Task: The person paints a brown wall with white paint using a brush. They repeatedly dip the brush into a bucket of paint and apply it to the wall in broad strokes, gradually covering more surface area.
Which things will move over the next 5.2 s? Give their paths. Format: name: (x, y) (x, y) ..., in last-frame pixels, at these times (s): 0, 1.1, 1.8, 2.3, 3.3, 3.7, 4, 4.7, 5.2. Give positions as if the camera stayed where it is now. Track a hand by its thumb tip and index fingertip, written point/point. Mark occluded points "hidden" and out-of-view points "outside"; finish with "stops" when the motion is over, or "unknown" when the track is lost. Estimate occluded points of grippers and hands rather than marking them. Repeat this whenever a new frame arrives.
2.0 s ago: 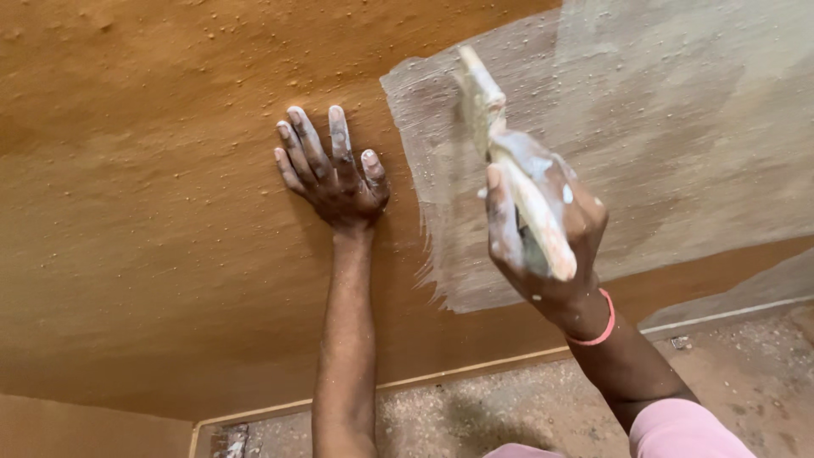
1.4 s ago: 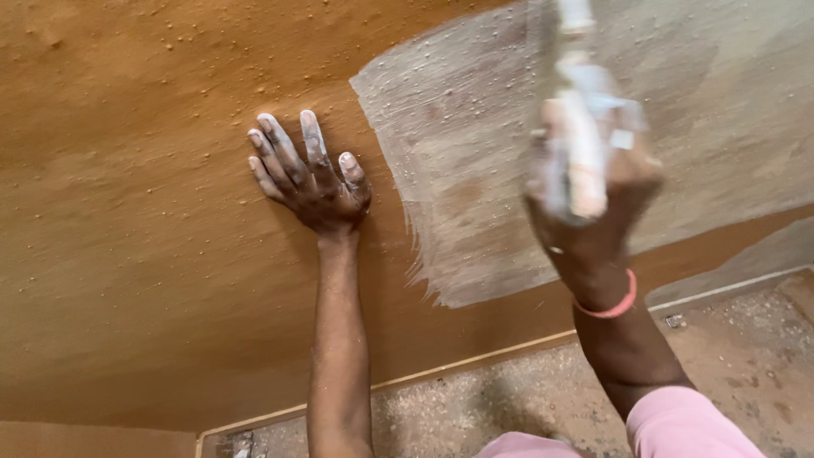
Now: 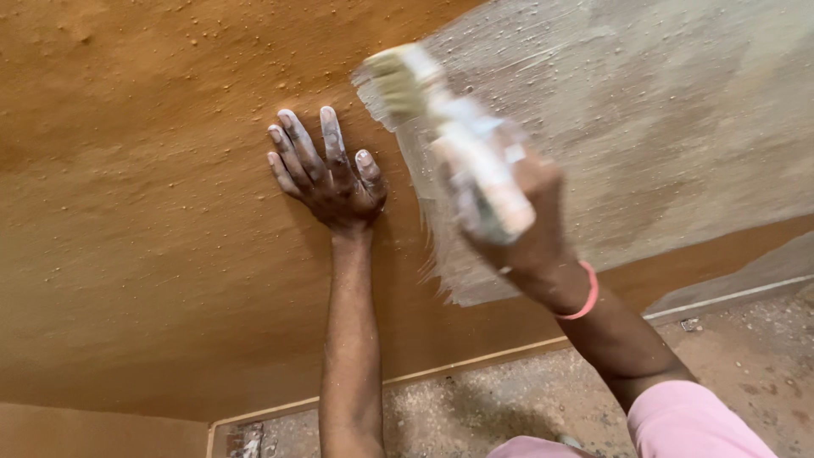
wide paintbrush with pale handle: (443, 121) (592, 146) (432, 212) (461, 271) (449, 293) (428, 136) (417, 194) (418, 147) (464, 235)
left hand: (357, 153)/(324, 114) (349, 147)/(320, 105) (349, 150)/(323, 107) (345, 147)/(319, 103) stops
right hand: (460, 152)/(450, 141) (512, 185)/(510, 156) (458, 256)/(439, 220) (493, 306)/(445, 277) (491, 299)/(429, 289) (460, 203)/(422, 180) (444, 237)/(395, 206) (453, 201)/(419, 179) (513, 254)/(459, 244)

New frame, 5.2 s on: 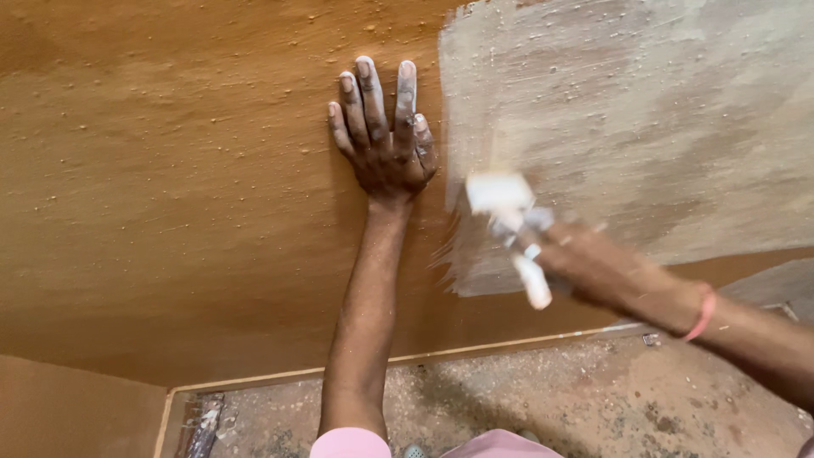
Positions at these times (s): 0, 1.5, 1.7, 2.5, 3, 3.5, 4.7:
wide paintbrush with pale handle: (509, 223) (480, 305) (494, 263) (550, 417) outside outside hidden
left hand: (414, 113)/(402, 65) (423, 114)/(413, 63) (429, 114)/(417, 62) (442, 175)/(416, 126) (647, 457)/(644, 424) (505, 418)/(500, 400) outside
right hand: (555, 248)/(504, 231) (478, 323)/(480, 310) (493, 279)/(491, 267) (543, 429)/(545, 406) outside outside (681, 411)/(689, 425)

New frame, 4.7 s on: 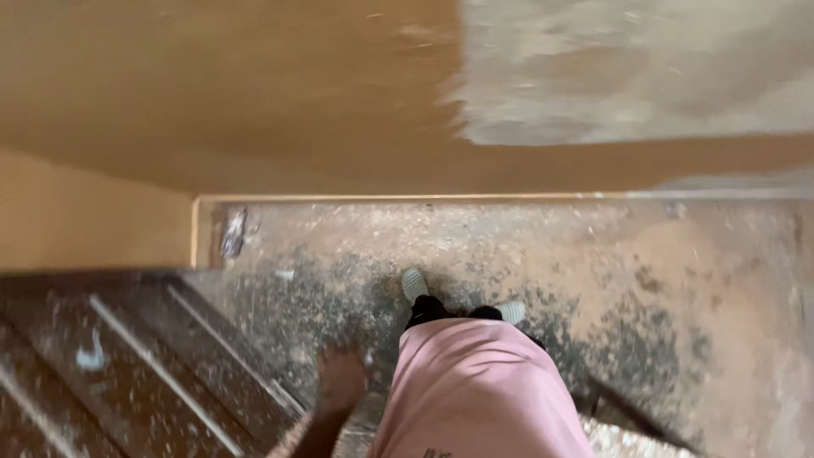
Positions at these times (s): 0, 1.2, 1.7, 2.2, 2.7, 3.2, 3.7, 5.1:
wide paintbrush with pale handle: hidden (605, 270) (623, 190) outside outside outside outside outside
left hand: (370, 360)/(350, 342) (434, 223)/(430, 187) outside outside outside outside outside outside
right hand: (693, 323)/(696, 338) (635, 315)/(617, 283) (629, 228)/(656, 198) outside outside outside outside outside

